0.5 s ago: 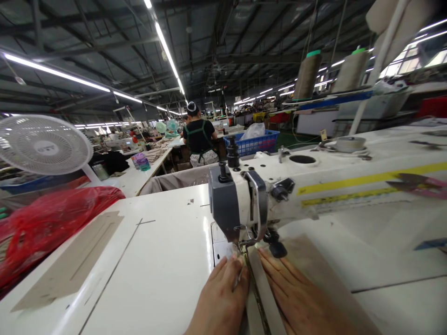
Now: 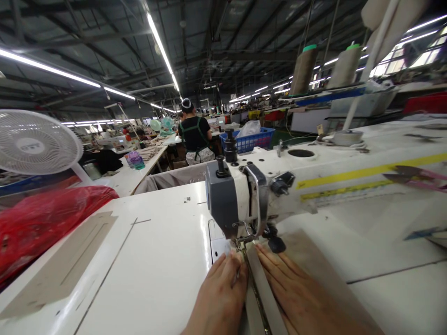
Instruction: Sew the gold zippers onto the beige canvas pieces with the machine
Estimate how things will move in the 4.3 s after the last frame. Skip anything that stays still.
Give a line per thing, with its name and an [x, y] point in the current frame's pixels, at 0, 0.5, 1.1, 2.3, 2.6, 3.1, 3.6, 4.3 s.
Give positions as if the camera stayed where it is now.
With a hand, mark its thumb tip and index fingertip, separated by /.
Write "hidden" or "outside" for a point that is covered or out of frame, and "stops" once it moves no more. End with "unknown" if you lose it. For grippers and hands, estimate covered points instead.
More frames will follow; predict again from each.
beige canvas piece with gold zipper and facing: [277, 283] [279, 286] [276, 276] [289, 270] [285, 257] [274, 249] [262, 254] [273, 255]
left hand: [242, 285]/[252, 265] [244, 286]/[254, 265] [244, 273]/[252, 265] [246, 284]/[256, 275] [238, 269]/[246, 268] [232, 270]/[240, 266] [265, 313]/[263, 301] [258, 309]/[260, 318]
right hand: [273, 297]/[252, 257] [272, 296]/[246, 256] [259, 282]/[240, 251] [274, 323]/[257, 331] [263, 294]/[257, 309] [254, 274]/[245, 266] [256, 251]/[246, 255] unknown

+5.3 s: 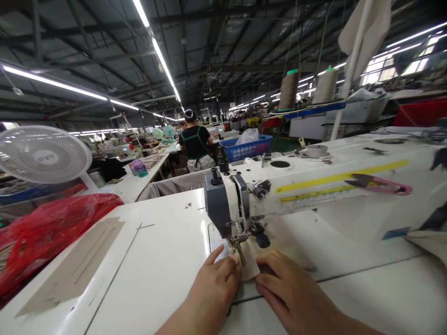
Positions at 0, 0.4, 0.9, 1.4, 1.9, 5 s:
beige canvas piece with gold zipper and facing: [269, 248] [264, 249] [271, 248] [268, 239] [266, 237] [293, 290]
left hand: [239, 275]/[246, 274] [238, 277]/[244, 277] [240, 274]/[245, 274] [236, 264]/[240, 262] [231, 262]/[237, 258] [233, 268]/[238, 264]
right hand: [263, 279]/[258, 287] [267, 273]/[254, 259] [263, 271]/[243, 264] [250, 252]/[236, 255] [248, 250]/[241, 257] [265, 216]/[264, 214]

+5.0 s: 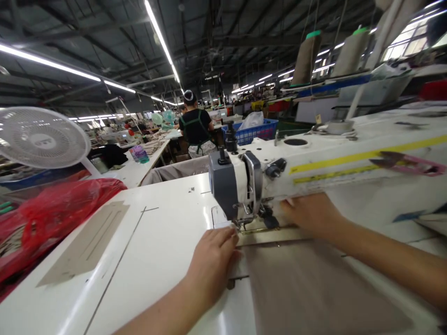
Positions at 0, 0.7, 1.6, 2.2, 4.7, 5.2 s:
beige canvas piece with gold zipper and facing: [297, 270] [289, 258] [285, 257] [284, 269] [284, 288] [303, 278]
left hand: [236, 249]/[242, 246] [239, 244]/[244, 245] [240, 234]/[240, 243] [233, 251]/[243, 246] [242, 240]/[249, 246] [252, 305]/[257, 304]
right hand: [270, 200]/[269, 198] [259, 249]/[255, 261] [254, 232]/[243, 239] [289, 246]/[281, 245] unknown

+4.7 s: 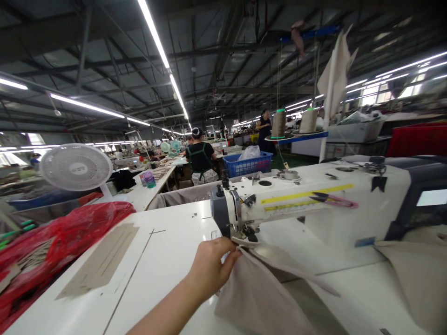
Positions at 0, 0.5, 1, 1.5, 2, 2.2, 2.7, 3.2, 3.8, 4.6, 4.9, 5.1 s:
beige canvas piece with gold zipper and facing: [262, 284] [275, 277] [271, 274] [273, 282] [262, 275] [261, 277] [262, 270] [259, 265] [256, 263] [265, 264] [267, 260] [266, 256]
left hand: [234, 249]/[239, 254] [239, 293]/[245, 300] [239, 275]/[244, 271] [237, 280]/[245, 279] [236, 276]/[248, 265] [237, 277]/[249, 266] [235, 275]/[247, 268] [237, 270]/[246, 263] [230, 266]/[240, 266] [235, 276]/[244, 270] [237, 279]/[246, 272] [235, 272]/[244, 266]

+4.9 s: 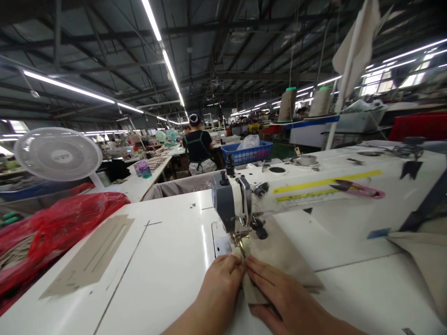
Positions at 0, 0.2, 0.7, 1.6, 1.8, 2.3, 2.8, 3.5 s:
beige canvas piece with gold zipper and facing: [274, 255] [272, 250] [268, 246] [263, 235] [262, 234] [260, 235] [260, 235] [265, 238]
left hand: [241, 275]/[250, 268] [238, 268]/[248, 261] [237, 269]/[246, 269] [235, 251]/[240, 253] [232, 252]/[240, 254] [229, 250]/[239, 251] [229, 250]/[237, 253] [253, 274]/[250, 257]
right hand: [262, 307]/[244, 272] [259, 292]/[241, 263] [261, 270]/[244, 266] [248, 248]/[234, 252] [249, 250]/[237, 252] [247, 244]/[237, 251] [246, 242]/[237, 250] [274, 252]/[267, 258]

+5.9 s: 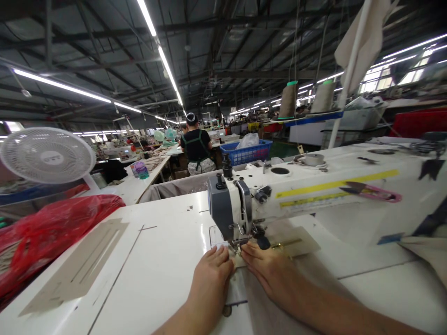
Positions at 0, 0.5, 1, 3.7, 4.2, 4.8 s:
left hand: [233, 267]/[240, 270] [230, 260]/[240, 259] [229, 258]/[239, 261] unknown
right hand: [248, 260]/[235, 261] [248, 254]/[237, 259] [248, 252]/[237, 259] outside outside outside

